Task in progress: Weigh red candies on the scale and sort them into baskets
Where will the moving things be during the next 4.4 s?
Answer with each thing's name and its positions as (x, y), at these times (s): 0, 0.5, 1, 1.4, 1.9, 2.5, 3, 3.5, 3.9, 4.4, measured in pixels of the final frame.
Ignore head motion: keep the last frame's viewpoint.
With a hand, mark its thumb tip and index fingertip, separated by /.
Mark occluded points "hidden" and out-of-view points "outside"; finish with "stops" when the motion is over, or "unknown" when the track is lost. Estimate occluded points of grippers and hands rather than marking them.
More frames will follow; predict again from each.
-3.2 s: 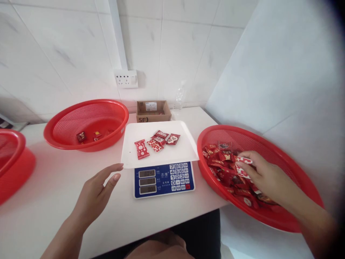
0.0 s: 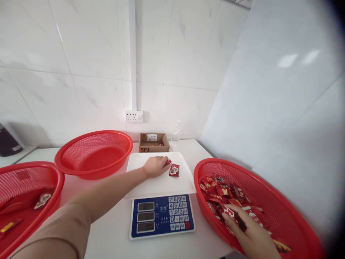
bunch of red candy packets: (167, 163) (125, 139) (108, 161) stops
dark red square candy packet: (174, 170) (174, 170) (174, 173) (149, 163) (120, 152) (111, 161) stops
red and white candy packet: (231, 214) (231, 215) (230, 213) (230, 215) (224, 202) (158, 170) stops
left hand: (170, 165)/(167, 164) (130, 142)/(127, 143) (178, 180)/(181, 167) (158, 161)/(169, 159) (125, 155)/(126, 151) (117, 177)/(120, 172) unknown
right hand: (225, 213)/(224, 207) (224, 216)/(223, 208) (222, 213)/(221, 207) (223, 214)/(222, 208) (218, 201)/(213, 196) (224, 189)/(222, 180) (230, 189)/(228, 179) (231, 211)/(223, 198) (251, 246)/(232, 205) (245, 207)/(236, 190)

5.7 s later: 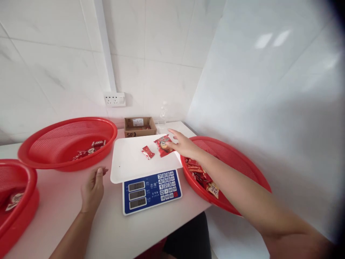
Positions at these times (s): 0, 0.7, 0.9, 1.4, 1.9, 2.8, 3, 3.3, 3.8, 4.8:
large red snack packet: (164, 145) (155, 149) stops
red square candy packet: hidden hidden hidden hidden hidden (193, 164) (194, 156) (175, 148) (150, 159) (149, 163)
red candy packet with round logo: hidden hidden hidden hidden (212, 154) (195, 163) (200, 155) (181, 148) (158, 153) (159, 160)
right hand: (167, 143)/(166, 130) (200, 153)/(199, 148) unknown

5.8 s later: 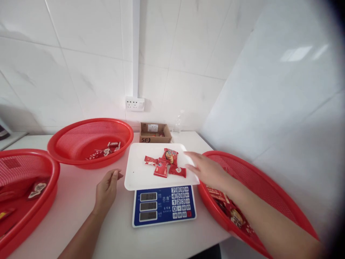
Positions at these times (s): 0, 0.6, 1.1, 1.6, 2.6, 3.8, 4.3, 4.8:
small red candy packet: hidden hidden hidden (214, 172) (185, 159) stops
right hand: (187, 164)/(183, 153) (224, 189)/(218, 180) (204, 179)/(205, 170) (213, 172)/(212, 173) (190, 157)/(187, 150) (229, 221)/(222, 203) stops

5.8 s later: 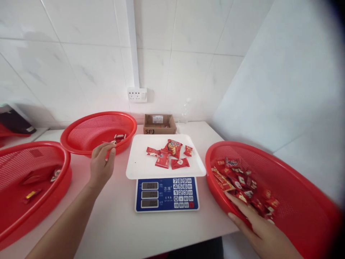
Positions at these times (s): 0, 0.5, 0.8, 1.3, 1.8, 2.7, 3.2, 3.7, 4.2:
large red snack packet: (174, 148) (174, 148) (174, 148) (174, 148) (174, 142) (167, 145) stops
red candy packet with round logo: (180, 163) (180, 163) (180, 163) (180, 163) (185, 159) (176, 159) stops
small red candy packet: (188, 150) (188, 150) (188, 150) (188, 150) (189, 150) (178, 148) stops
left hand: (113, 150)/(116, 146) (136, 150)/(138, 144) (168, 167)/(171, 152) (169, 169)/(171, 154) (195, 167)/(195, 149) (181, 152)/(180, 143) (111, 167)/(112, 155) (116, 188)/(118, 181) (118, 173)/(119, 164)

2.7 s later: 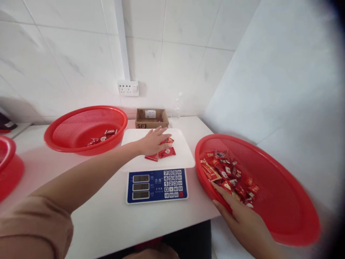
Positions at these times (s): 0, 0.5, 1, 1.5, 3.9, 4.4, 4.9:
red plastic basket: (87, 130) (87, 130) (87, 130) (87, 130) hidden (62, 155) (61, 154)
left hand: (171, 145)/(171, 137) (99, 161)/(101, 149) (106, 181)/(108, 175) (107, 167)/(109, 159) unknown
right hand: (216, 199)/(213, 184) (216, 198)/(213, 184) (217, 199)/(215, 183) (216, 198)/(215, 184) (220, 202)/(214, 184) (214, 195)/(210, 178) (158, 162)/(161, 148)

